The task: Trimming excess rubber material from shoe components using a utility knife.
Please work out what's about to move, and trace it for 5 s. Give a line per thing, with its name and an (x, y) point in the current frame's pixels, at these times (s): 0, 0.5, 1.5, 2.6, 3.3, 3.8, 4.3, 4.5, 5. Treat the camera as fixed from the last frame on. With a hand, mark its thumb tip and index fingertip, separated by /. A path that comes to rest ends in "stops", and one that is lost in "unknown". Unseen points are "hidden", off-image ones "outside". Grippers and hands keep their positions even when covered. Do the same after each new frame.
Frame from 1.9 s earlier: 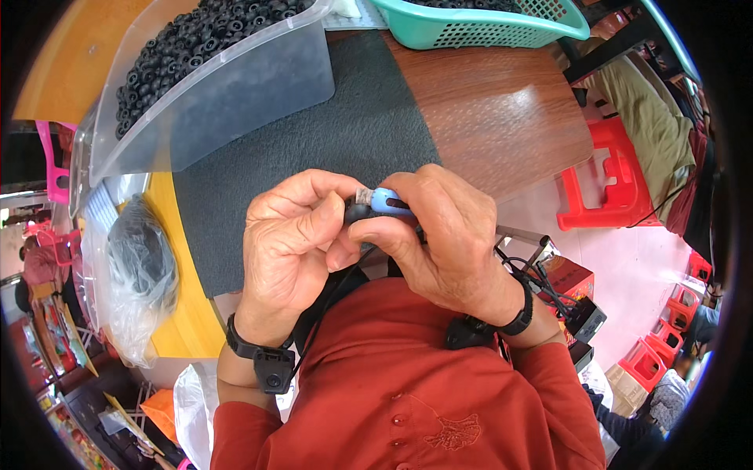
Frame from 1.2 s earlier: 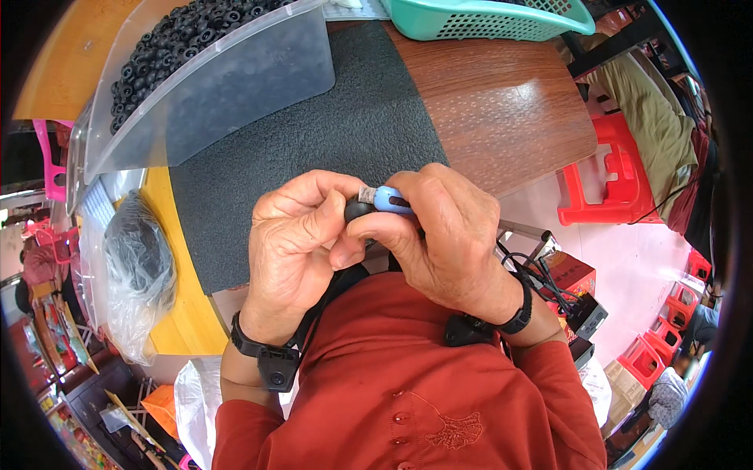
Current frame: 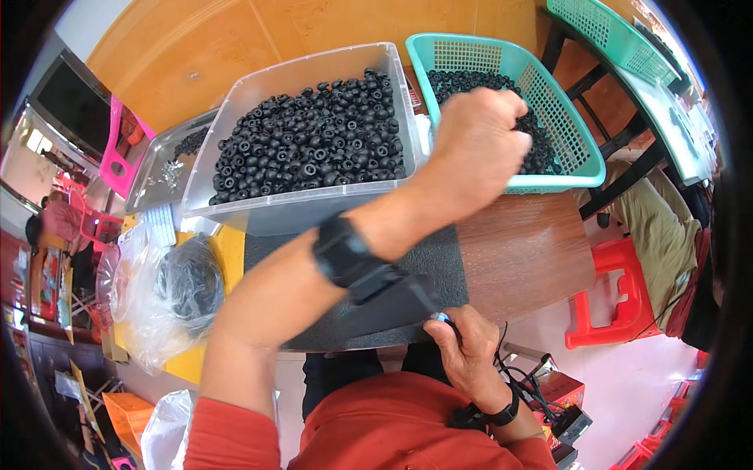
blue utility knife: (442, 318) (427, 319) (425, 319) (408, 316) (404, 317) (422, 307) (412, 314) stops
black rubber cap: hidden hidden (369, 297) (385, 314) (383, 317) (382, 314) (387, 312) stops
left hand: (518, 135)/(511, 111) (314, 171)/(304, 159) (356, 288)/(377, 280) (375, 307)/(391, 301) (375, 313)/(390, 305) (374, 313)/(387, 303) (378, 311)/(386, 296) (379, 311)/(386, 294) (382, 311)/(393, 301)
right hand: (424, 325)/(441, 321) (409, 328)/(428, 323) (399, 327)/(421, 320) (386, 325)/(411, 319) (388, 323)/(413, 326) (399, 316)/(417, 313) (388, 325)/(411, 316) stops

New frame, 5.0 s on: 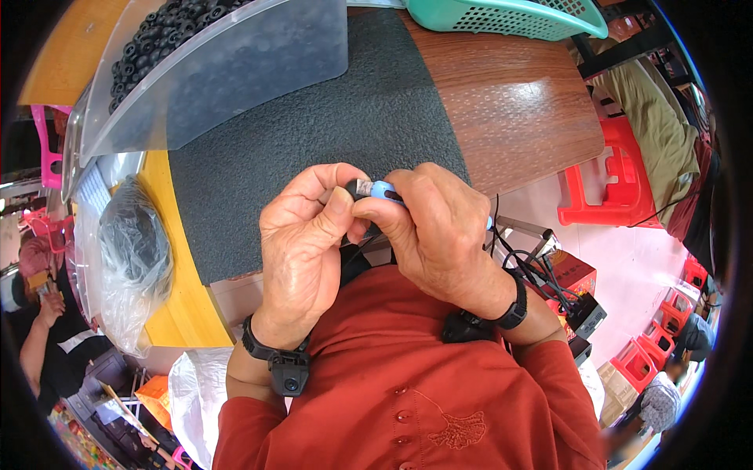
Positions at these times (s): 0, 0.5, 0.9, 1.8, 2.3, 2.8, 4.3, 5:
blue utility knife: (386, 192) (391, 187) (389, 179) (403, 187) (400, 189) (402, 186) (369, 209) (386, 192)
black rubber cap: hidden hidden hidden hidden hidden (196, 87) (335, 215) (339, 209)
left hand: (343, 191)/(358, 174) (350, 195)/(344, 169) (340, 183)/(336, 158) outside (219, 20)/(214, 7) (208, 102)/(214, 66) (337, 231)/(338, 194) (339, 223)/(341, 187)
right hand: (360, 205)/(392, 195) (365, 201)/(396, 196) (369, 192)/(397, 189) (382, 199)/(404, 190) (378, 200)/(401, 191) (383, 197)/(404, 189) (348, 225)/(380, 211) (359, 212)/(387, 208)

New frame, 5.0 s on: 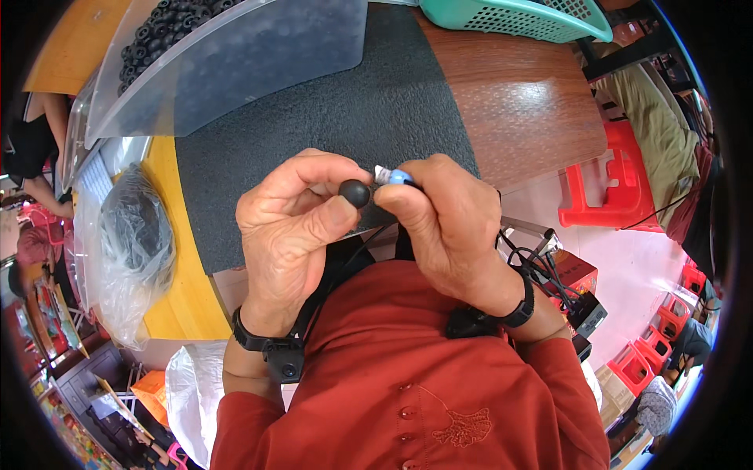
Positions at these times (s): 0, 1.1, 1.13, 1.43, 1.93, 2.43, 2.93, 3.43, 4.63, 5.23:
blue utility knife: (400, 179) hidden hidden hidden (414, 183) (409, 180) (416, 177) (397, 189) (387, 200) (402, 182)
black rubber cap: (354, 194) (505, 47) (528, 28) hidden hidden hidden hidden hidden hidden hidden
black rubber cap: hidden hidden hidden hidden hidden hidden (252, 73) (347, 190) (357, 207) (351, 207)
left hand: (355, 207)/(356, 172) (508, 64)/(494, 35) (533, 44)/(521, 14) outside (289, 3)/outside (291, 12)/outside (245, 74)/(258, 52) (340, 197)/(350, 159) (339, 203)/(358, 181) (345, 208)/(353, 186)
right hand: (373, 198)/(401, 195) (401, 197)/(421, 189) (402, 197)/(420, 190) (405, 195)/(421, 191) (397, 193)/(415, 186) (396, 188)/(411, 184) (398, 188)/(420, 183) (362, 211)/(395, 188) (356, 221)/(405, 208) (378, 202)/(403, 194)

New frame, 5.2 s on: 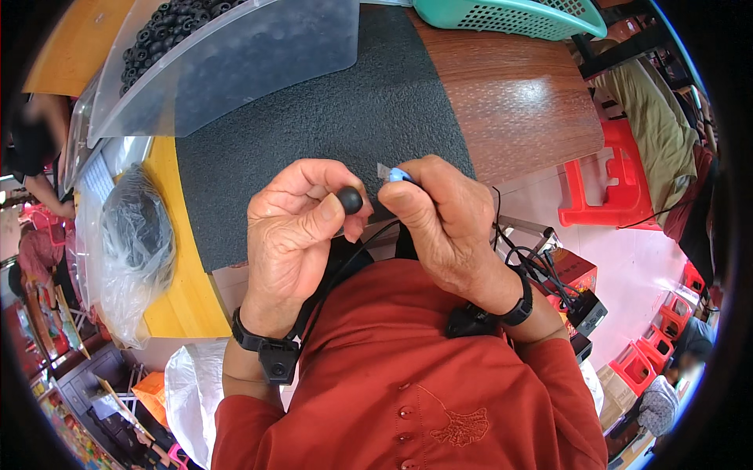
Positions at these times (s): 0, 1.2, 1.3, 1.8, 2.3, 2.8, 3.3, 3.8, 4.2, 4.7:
blue utility knife: (399, 176) (413, 170) (412, 171) (406, 177) (404, 175) (402, 176) (408, 176) (415, 176) (392, 187) (383, 191)
black rubber cap: hidden hidden hidden hidden hidden hidden (253, 26) (319, 156) (343, 193) (349, 196)
left hand: (342, 201)/(350, 180) outside outside outside (342, 2)/(336, 1) outside (247, 19)/(265, 13) (314, 157)/(327, 123) (336, 207)/(341, 167) (337, 206)/(347, 171)
right hand: (375, 195)/(400, 189) (396, 181)/(410, 178) (395, 183)/(410, 180) (387, 186)/(405, 184) (384, 187)/(404, 182) (382, 187)/(402, 183) (388, 187)/(408, 185) (389, 191)/(413, 183) (357, 214)/(390, 185) (352, 219)/(389, 190)

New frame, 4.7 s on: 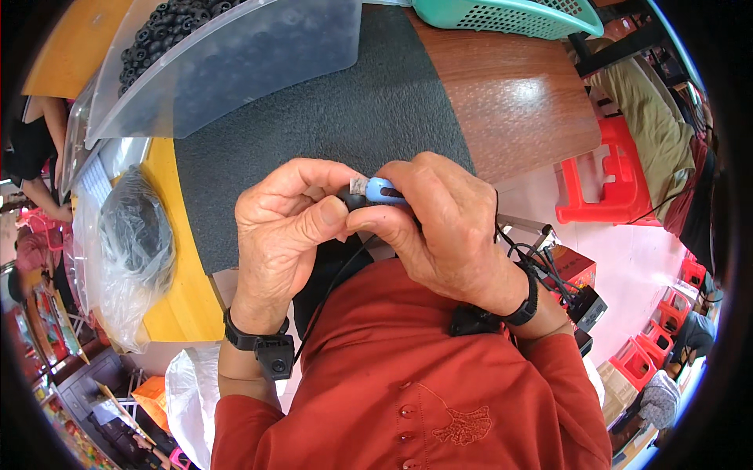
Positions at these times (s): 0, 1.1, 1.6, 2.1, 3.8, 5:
left hand: (340, 207)/(349, 172) (342, 211)/(354, 188) (351, 212)/(355, 185) (360, 213)/(347, 174) (258, 34)/(259, 13) (221, 4)/outside
right hand: (354, 220)/(391, 191) (353, 226)/(401, 213) (361, 218)/(400, 204) (362, 217)/(397, 196) unknown

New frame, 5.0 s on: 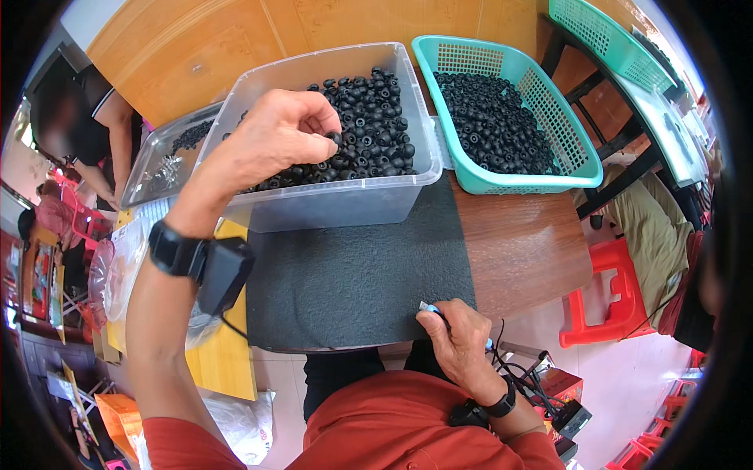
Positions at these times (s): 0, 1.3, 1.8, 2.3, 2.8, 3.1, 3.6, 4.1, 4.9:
black rubber cap: (334, 140) (388, 310) (385, 314) (388, 318) (389, 318) (390, 317) (394, 314) (386, 318) (385, 321)
left hand: (329, 153)/(332, 141) (383, 318)/(392, 296) (380, 318)/(388, 298) (381, 323)/(391, 305) (383, 323)/(393, 307) (385, 320)/(396, 306) (388, 319)/(393, 301) (375, 311)/(389, 299) (370, 303)/(392, 306)
right hand: (422, 316)/(434, 314) (397, 324)/(419, 312) (388, 326)/(412, 318) (394, 328)/(416, 323) (396, 324)/(419, 330) (394, 326)/(418, 330) (393, 327)/(417, 319) (391, 329)/(418, 321) (387, 330)/(416, 327)

